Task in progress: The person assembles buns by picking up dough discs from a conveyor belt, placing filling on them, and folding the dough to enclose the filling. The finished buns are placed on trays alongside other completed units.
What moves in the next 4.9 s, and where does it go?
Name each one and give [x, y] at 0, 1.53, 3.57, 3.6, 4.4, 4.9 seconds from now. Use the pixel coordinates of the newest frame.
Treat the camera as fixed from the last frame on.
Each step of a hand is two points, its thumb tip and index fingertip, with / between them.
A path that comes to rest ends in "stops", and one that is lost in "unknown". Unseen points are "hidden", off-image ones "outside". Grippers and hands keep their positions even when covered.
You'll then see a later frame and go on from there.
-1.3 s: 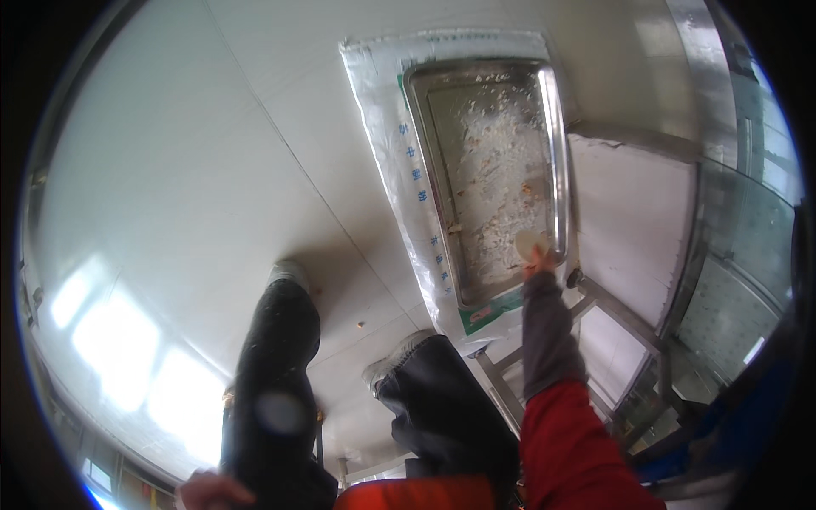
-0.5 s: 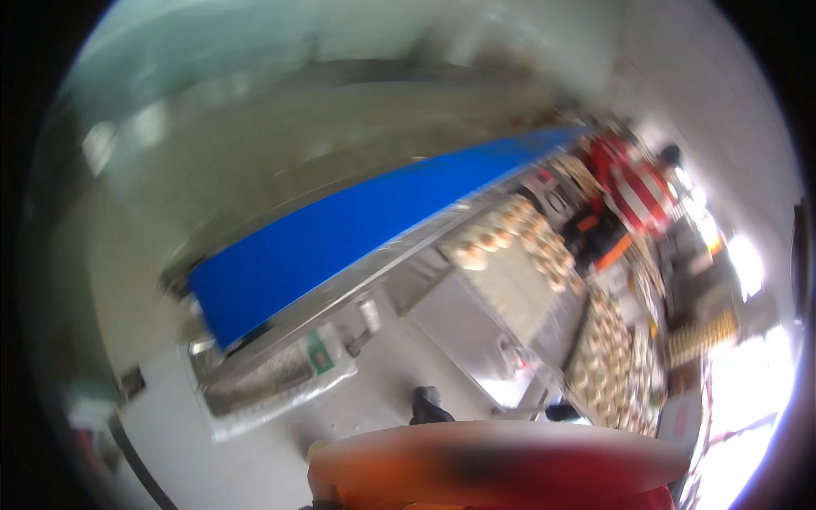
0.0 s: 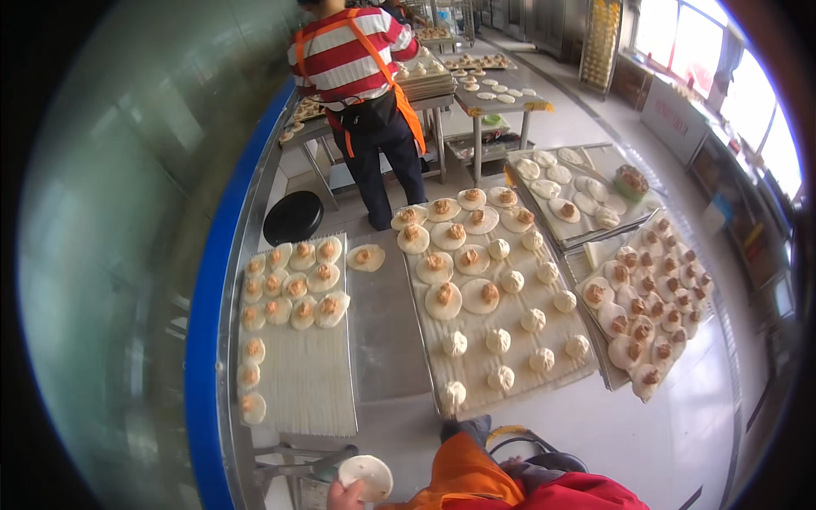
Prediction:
plain dough disc: [366, 478] [412, 386] [390, 319] stops
dough bun with filling: hidden hidden [425, 402] [430, 404] [454, 412] [450, 424]
left hand: [352, 475]/[339, 467] [396, 383]/[400, 372] [414, 406]/[427, 391] [415, 409]/[429, 394] [452, 412]/[453, 400] [455, 424]/[460, 412]
right hand: [496, 464]/[497, 461] [548, 449]/[544, 452] [459, 395]/[451, 387] [461, 394]/[454, 389] [461, 406]/[458, 398] [453, 421]/[444, 413]

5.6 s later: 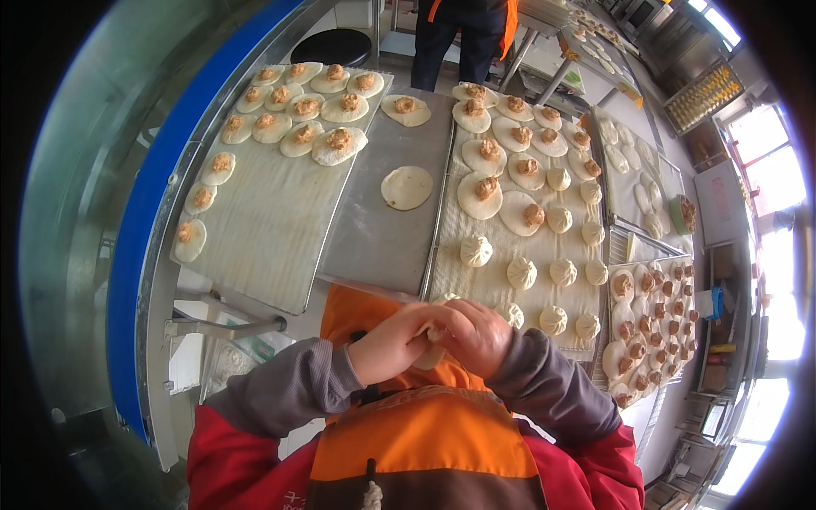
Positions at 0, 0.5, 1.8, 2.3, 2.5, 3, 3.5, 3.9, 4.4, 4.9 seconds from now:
dough bun with filling: [430, 344] [422, 335] [413, 317] [418, 327] [423, 341] [418, 378] [411, 373] [412, 346] [383, 346] [276, 295]
left hand: [432, 333]/[445, 313] [424, 331]/[442, 304] [418, 292]/[432, 297] [393, 286]/[433, 298] [405, 306]/[437, 305] [397, 354]/[432, 351] [396, 314]/[430, 362] [394, 314]/[429, 329] [374, 300]/[409, 321] [316, 331]/[343, 333]
right hand: [442, 337]/[434, 321] [442, 340]/[432, 320] [435, 315]/[426, 306] [440, 320]/[433, 311] [444, 329]/[440, 324] [439, 354]/[437, 351] [438, 370]/[426, 359] [434, 350]/[426, 329] [407, 350]/[392, 341] [294, 312]/[272, 280]

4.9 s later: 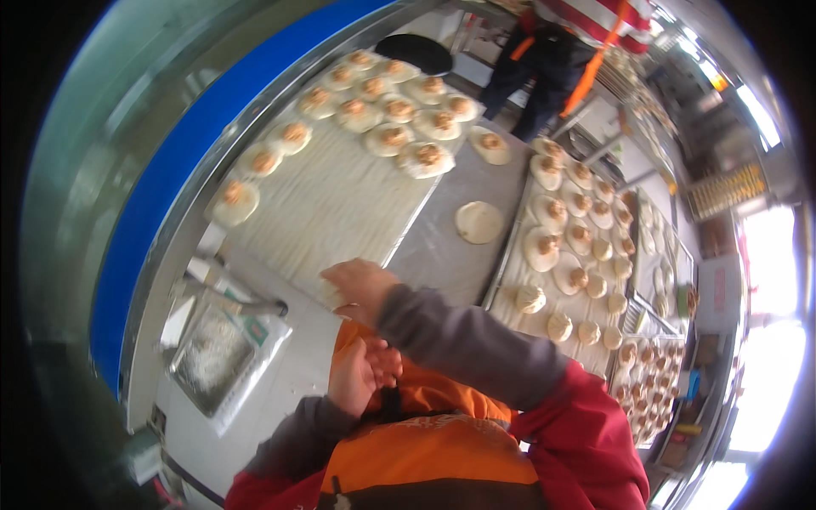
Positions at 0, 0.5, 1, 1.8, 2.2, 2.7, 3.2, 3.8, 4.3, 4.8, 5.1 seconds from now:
dough bun with filling: [570, 275] [570, 275] [559, 275] [554, 278] [592, 274] [535, 356] [501, 360] [503, 368] [488, 380] [481, 375] [494, 359]
left hand: [358, 338]/[384, 345] [504, 287]/[507, 287] [538, 253]/[546, 239] [560, 281]/[569, 265] [589, 276]/[595, 254] [542, 349]/[543, 346] [510, 362]/[505, 345] [503, 379]/[508, 358] [498, 384]/[504, 366] [479, 368]/[489, 353] [493, 360]/[505, 343]
right hand: [339, 313]/[324, 274] [565, 253]/[564, 237] [574, 271]/[569, 261] [549, 263]/[549, 260] [595, 264]/[584, 255] [554, 347]/[549, 337] [514, 373]/[526, 359] [512, 373]/[517, 363] [503, 379]/[507, 363] [494, 374]/[500, 357] [503, 365]/[509, 352]

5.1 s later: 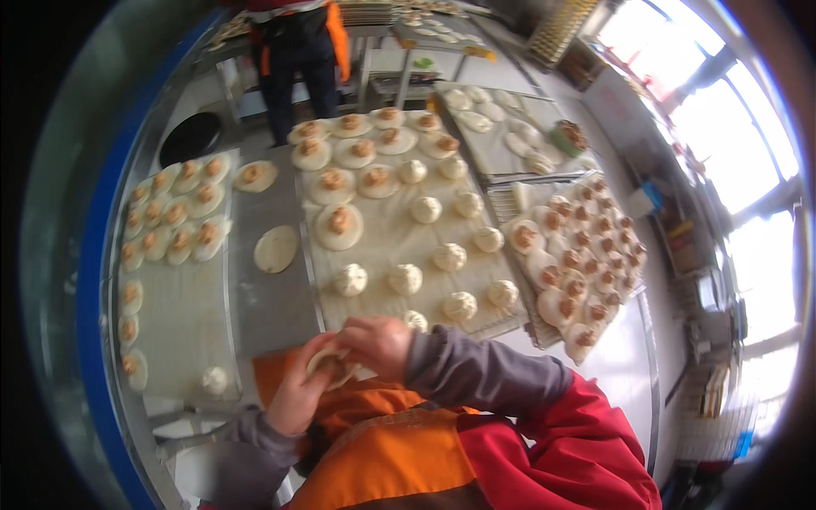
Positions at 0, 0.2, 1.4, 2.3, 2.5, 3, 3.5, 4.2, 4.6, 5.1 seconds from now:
plain dough disc: [275, 249] [275, 249] [275, 249] [275, 249] [275, 249] [275, 249] [275, 249] [275, 249] [275, 249] [284, 267]
dough bun with filling: [331, 366] [334, 364] [321, 365] [313, 373] [310, 378] [311, 384] [315, 366] [359, 269] [392, 227] [393, 228]
left hand: [333, 366]/[338, 342] [338, 363]/[342, 338] [303, 337]/[337, 338] [291, 358]/[317, 341] [306, 367]/[313, 345] [292, 369]/[333, 365] [286, 345]/[325, 347] [308, 287]/[331, 282] [286, 251]/[267, 232] [273, 272]/[260, 256]
right hand: [350, 363]/[341, 350] [358, 364]/[347, 352] [345, 362]/[331, 351] [338, 362]/[332, 359] [334, 362]/[331, 358] [347, 382]/[326, 371] [343, 374]/[326, 362] [373, 297]/[353, 253] [386, 237]/[373, 196] [308, 257]/[288, 224]

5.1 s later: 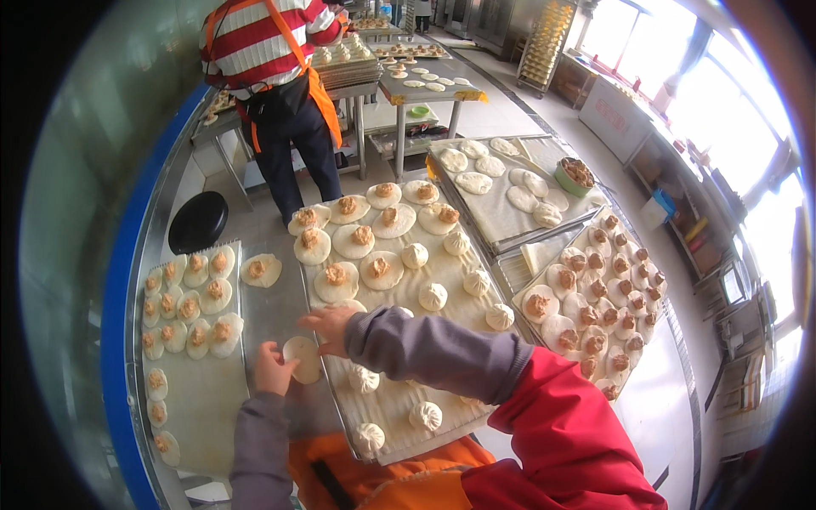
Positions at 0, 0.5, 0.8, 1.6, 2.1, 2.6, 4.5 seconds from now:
plain dough disc: [301, 358] [375, 305] [500, 223] stops
dough bun with filling: [347, 309] [347, 309] [347, 323] [343, 328] [373, 442] [372, 461] [359, 452]
left hand: [292, 361]/[277, 346] [321, 310]/[315, 297] [330, 324]/[317, 315] [341, 324]/[326, 305] [376, 442]/[369, 427] [381, 457]/[378, 442] [362, 453]/[355, 429]
right hand: [322, 353]/[298, 322] [375, 294]/[378, 284] [508, 216]/[512, 210] [355, 310]/[352, 308] [388, 424]/[386, 418] [388, 452]/[377, 447] [367, 450]/[359, 444]

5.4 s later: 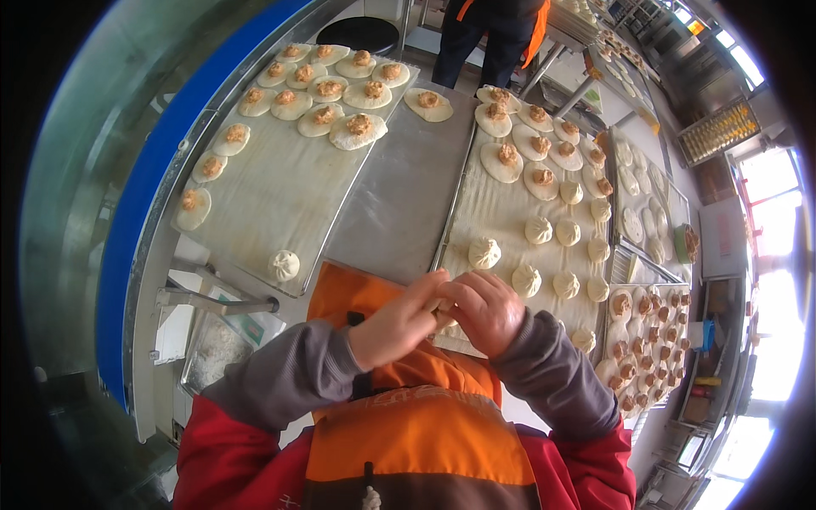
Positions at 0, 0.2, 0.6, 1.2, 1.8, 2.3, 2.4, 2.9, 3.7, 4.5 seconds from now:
dough bun with filling: [445, 310] [436, 305] [438, 310] [432, 312] [416, 311] [420, 336] [425, 343] [434, 308] [488, 209] [496, 202]
left hand: [439, 303]/[456, 293] [426, 273]/[450, 287] [423, 267]/[449, 285] [416, 279]/[444, 291] [424, 301]/[427, 294] [425, 282]/[442, 344] [431, 286]/[448, 350] [413, 269]/[447, 291] [434, 110]/[424, 96] [428, 116]/[426, 104]
right hand: [456, 311]/[447, 297] [456, 305]/[446, 293] [455, 307]/[447, 295] [452, 312]/[449, 299] [439, 315]/[438, 305] [441, 337]/[434, 323] [445, 337]/[437, 325] [451, 319]/[444, 304] [484, 226]/[490, 180] [519, 265]/[517, 236]

